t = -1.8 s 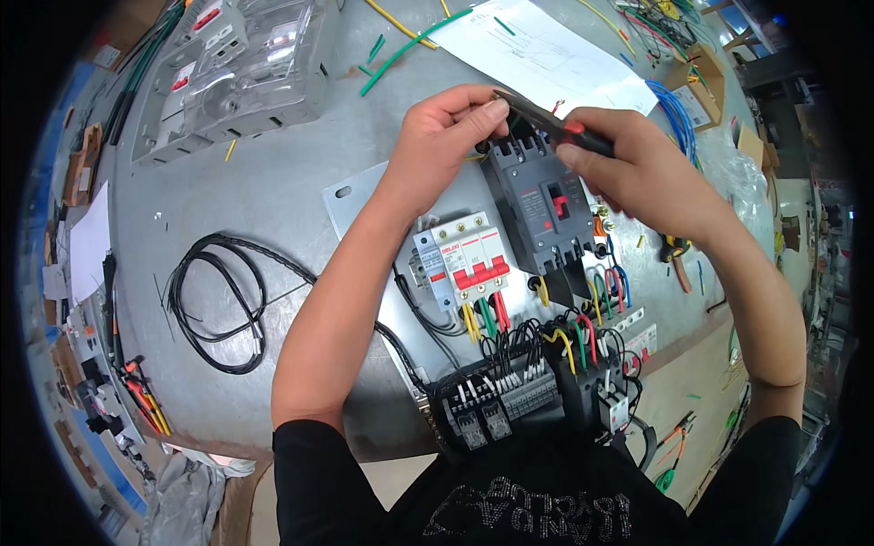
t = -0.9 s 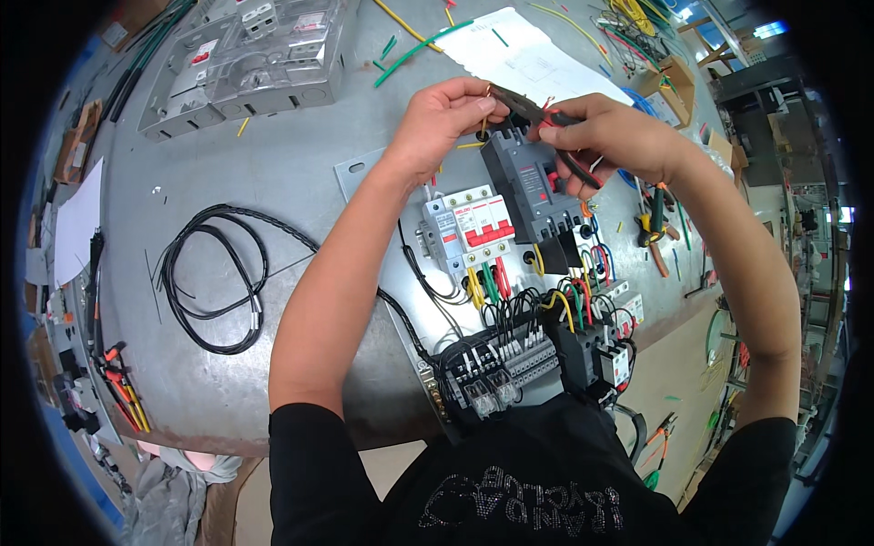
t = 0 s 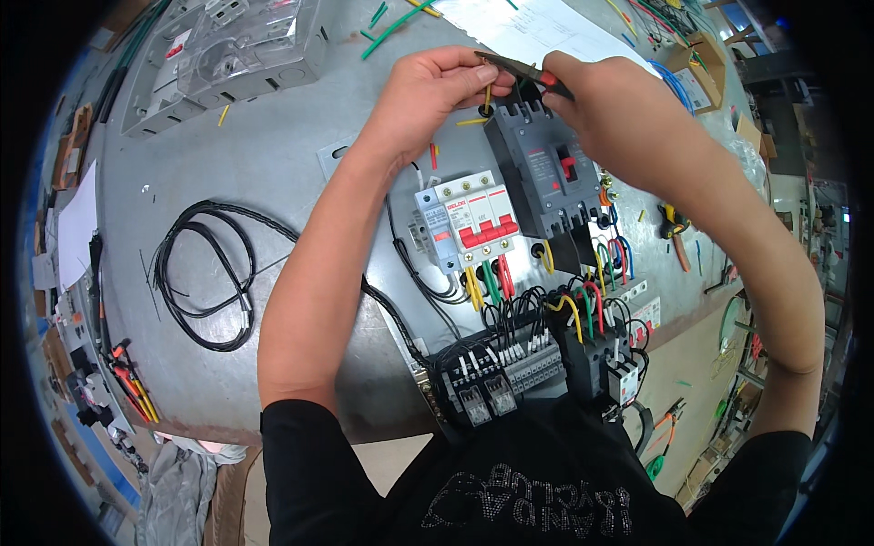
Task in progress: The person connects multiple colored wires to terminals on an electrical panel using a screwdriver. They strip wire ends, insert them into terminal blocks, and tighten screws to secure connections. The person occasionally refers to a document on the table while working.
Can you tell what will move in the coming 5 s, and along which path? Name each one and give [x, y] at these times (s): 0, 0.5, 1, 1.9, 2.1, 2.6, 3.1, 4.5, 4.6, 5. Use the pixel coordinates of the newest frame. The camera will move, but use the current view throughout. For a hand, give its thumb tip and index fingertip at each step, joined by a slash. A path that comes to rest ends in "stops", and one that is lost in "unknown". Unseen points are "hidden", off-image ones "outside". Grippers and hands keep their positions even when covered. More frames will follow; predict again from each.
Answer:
red and black needle-nose pliers: [539, 78] [593, 59] [537, 54] [613, 74] [650, 143] [627, 174] [632, 186] stops
yellow and black T-handle hex wrench: hidden hidden hidden hidden hidden hidden hidden [725, 176] [723, 154] [611, 59]
short yellow wire with looped end: [488, 89] [494, 86] [498, 83] [493, 85] [498, 87] [475, 101] [470, 99] hidden hidden [533, 83]
left hand: [490, 70]/[503, 67] [486, 75]/[494, 71] [478, 78]/[489, 74] [472, 85]/[477, 79] [472, 94]/[471, 82] [430, 112]/[425, 94] [403, 107]/[410, 96] [548, 257]/[544, 217] [438, 165]/[419, 144] [423, 143]/[401, 111]
right hand: [556, 102]/[558, 87] [609, 76]/[597, 46] [567, 57]/[540, 37] [624, 93]/[627, 83] [643, 154]/[652, 146] [617, 203]/[631, 179] [637, 254]/[643, 238] [759, 178]/[738, 176] [744, 139]/[726, 137] [613, 43]/[616, 44]

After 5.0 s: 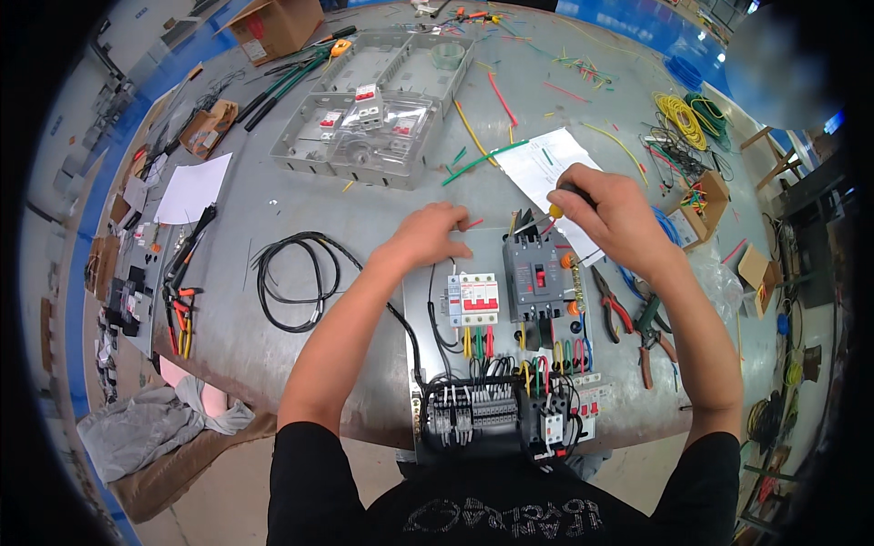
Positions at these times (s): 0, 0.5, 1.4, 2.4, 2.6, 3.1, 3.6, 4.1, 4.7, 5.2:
yellow and black T-handle hex wrench: [559, 209] [542, 205] [533, 219] [548, 212] [543, 204] [555, 200] [545, 203] [547, 209] [506, 218] [525, 209]
left hand: [465, 250]/[458, 226] [505, 225]/[518, 209] [516, 244]/[528, 232] [545, 233]/[542, 228] [548, 237]/[545, 229] [552, 227]/[539, 218] [538, 234]/[530, 227] [527, 235]/[517, 233] stops
right hand: [555, 200]/[568, 199] [537, 206]/[552, 197] [527, 228]/[541, 213] [512, 111]/[488, 155] [486, 238]/[480, 198] [582, 202]/[595, 195] [564, 227]/[573, 207] [543, 243]/[553, 221] [496, 248]/[506, 215] [486, 214]/[510, 196]

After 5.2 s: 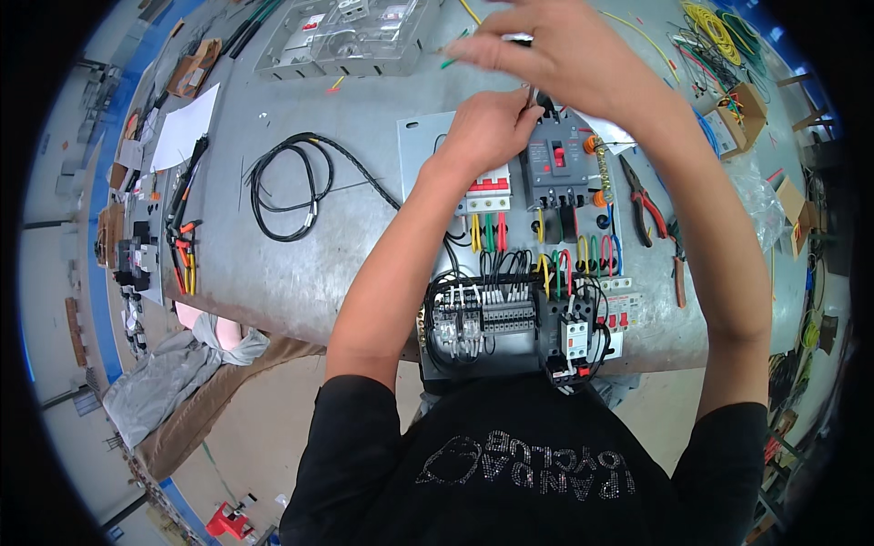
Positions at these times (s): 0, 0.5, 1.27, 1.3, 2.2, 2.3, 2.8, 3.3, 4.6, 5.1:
yellow and black T-handle hex wrench: [535, 79] [549, 66] [541, 69] [539, 66] [551, 62] [556, 62] [540, 70] [535, 55] [542, 59] [530, 48]
left hand: [537, 110]/[526, 110] [542, 111]/[526, 111] [542, 111]/[528, 112] [540, 110]/[528, 110] [546, 113]/[532, 114] [544, 116]/[530, 115] [531, 118]/[528, 104] [530, 117]/[526, 112] [518, 116]/[520, 111] [507, 101]/[513, 97]
right hand: [478, 68]/[512, 57] [535, 30]/[579, 54] [501, 42]/[517, 36] [497, 58]/[512, 42] [527, 83]/[553, 74] [527, 83]/[551, 75] [517, 89]/[528, 82] [523, 94]/[535, 88] [528, 93]/[544, 97] [518, 75]/[520, 76]

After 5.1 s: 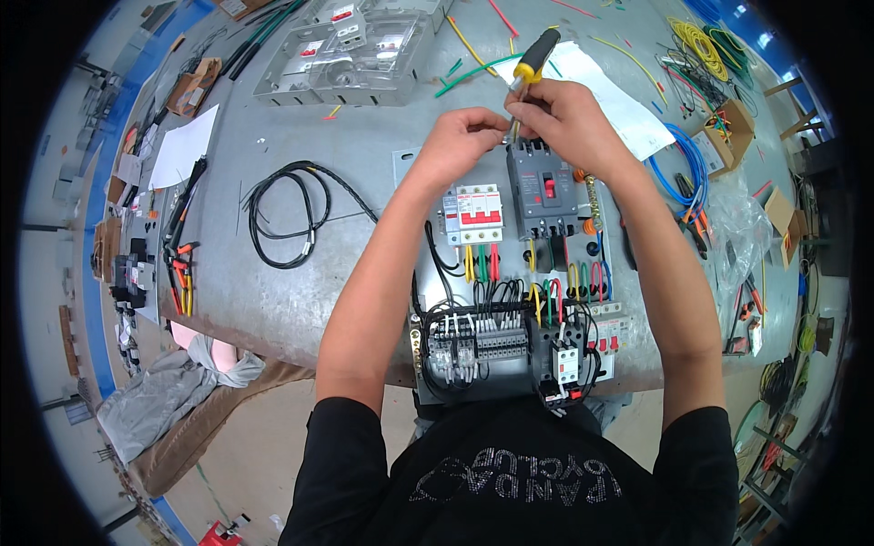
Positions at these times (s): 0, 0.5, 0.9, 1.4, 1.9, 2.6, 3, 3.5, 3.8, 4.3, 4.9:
yellow and black T-handle hex wrench: [523, 79] [561, 53] [602, 127] [593, 132] [586, 131] [594, 136] [590, 128] [591, 131] [643, 100] [558, 106] [551, 113]
left hand: [500, 132]/[506, 127] [466, 136]/[460, 124] [465, 277]/[452, 276] [464, 279]/[446, 285] [459, 277]/[444, 287] [461, 274]/[461, 286] [466, 268]/[451, 280] [464, 274]/[445, 283] [485, 193]/[466, 197] [551, 115]/[551, 101] [544, 121]/[549, 106]
right hand: [511, 107]/[513, 108] [522, 83]/[520, 88] [555, 135]/[547, 141] [548, 139]/[538, 141] [544, 138]/[532, 141] [546, 143]/[537, 142] [547, 135]/[535, 138] [546, 139]/[535, 142] [597, 112]/[588, 120] [540, 126]/[545, 122] [536, 136]/[538, 123]

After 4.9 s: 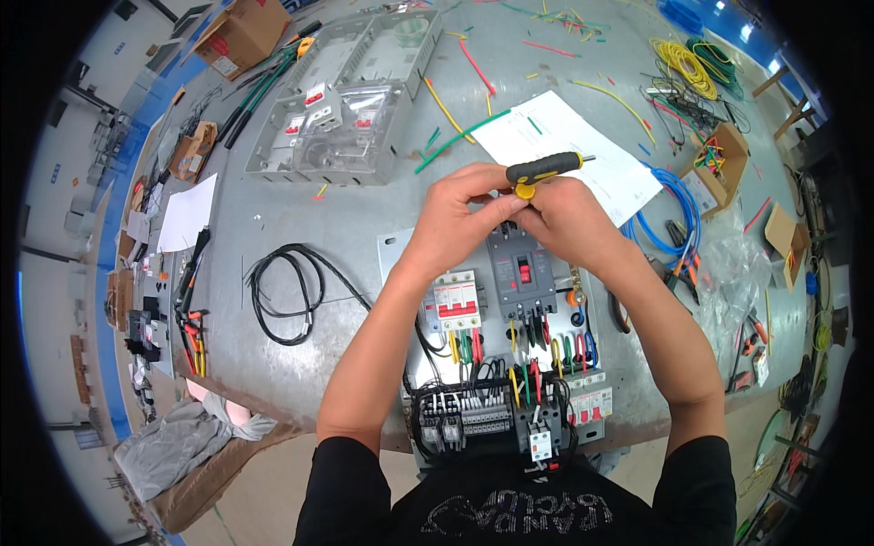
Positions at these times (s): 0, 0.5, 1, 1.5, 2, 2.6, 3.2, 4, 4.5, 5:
yellow and black T-handle hex wrench: [526, 190] [524, 190] [532, 186] [542, 192] [536, 199] [539, 189] [519, 193] [519, 198] [533, 221] [509, 194]
left hand: [517, 202]/[523, 183] [516, 207]/[520, 185] [525, 204]/[529, 196] [537, 216]/[540, 204] [537, 213]/[526, 210] [539, 216]/[525, 211] [525, 220]/[512, 217] [525, 220]/[511, 219] [526, 227]/[526, 213] [515, 219]/[509, 215]
right hand: [513, 215]/[515, 199] [512, 223]/[516, 206] [570, 148]/[536, 159] [510, 156]/[509, 152] [545, 185]/[566, 163] [521, 175]/[540, 155] [516, 184]/[550, 171] [542, 213]/[566, 184] [510, 267]/[514, 227] [555, 175]/[552, 156]

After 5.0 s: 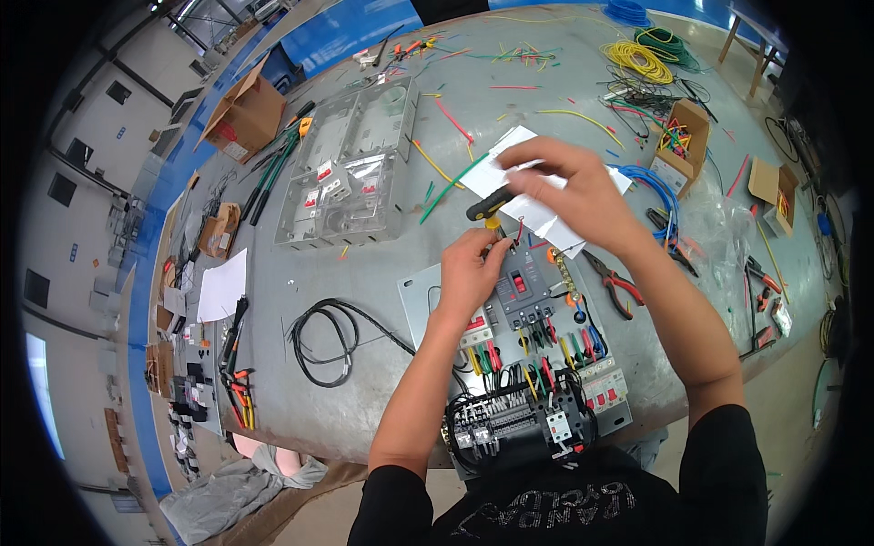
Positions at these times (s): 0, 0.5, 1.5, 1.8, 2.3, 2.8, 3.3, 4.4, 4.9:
yellow and black T-handle hex wrench: [492, 221] [493, 215] [515, 207] [528, 209] [535, 199] [530, 198] [526, 203] [546, 175] [541, 205]
left hand: [506, 243]/[501, 241] [500, 242]/[498, 237] [522, 249]/[508, 239] [532, 245]/[518, 239] [531, 239]/[517, 238] [530, 240]/[518, 239] [526, 241]/[518, 241] [496, 225]/[490, 214] [461, 224]/[455, 218]
right hand: [514, 195]/[511, 182] [495, 234]/[509, 225] [496, 228]/[513, 222] [517, 233]/[522, 226] [508, 221]/[530, 217] [508, 229]/[515, 225] [512, 229]/[517, 221] [520, 202]/[517, 199] [526, 227]/[531, 222]

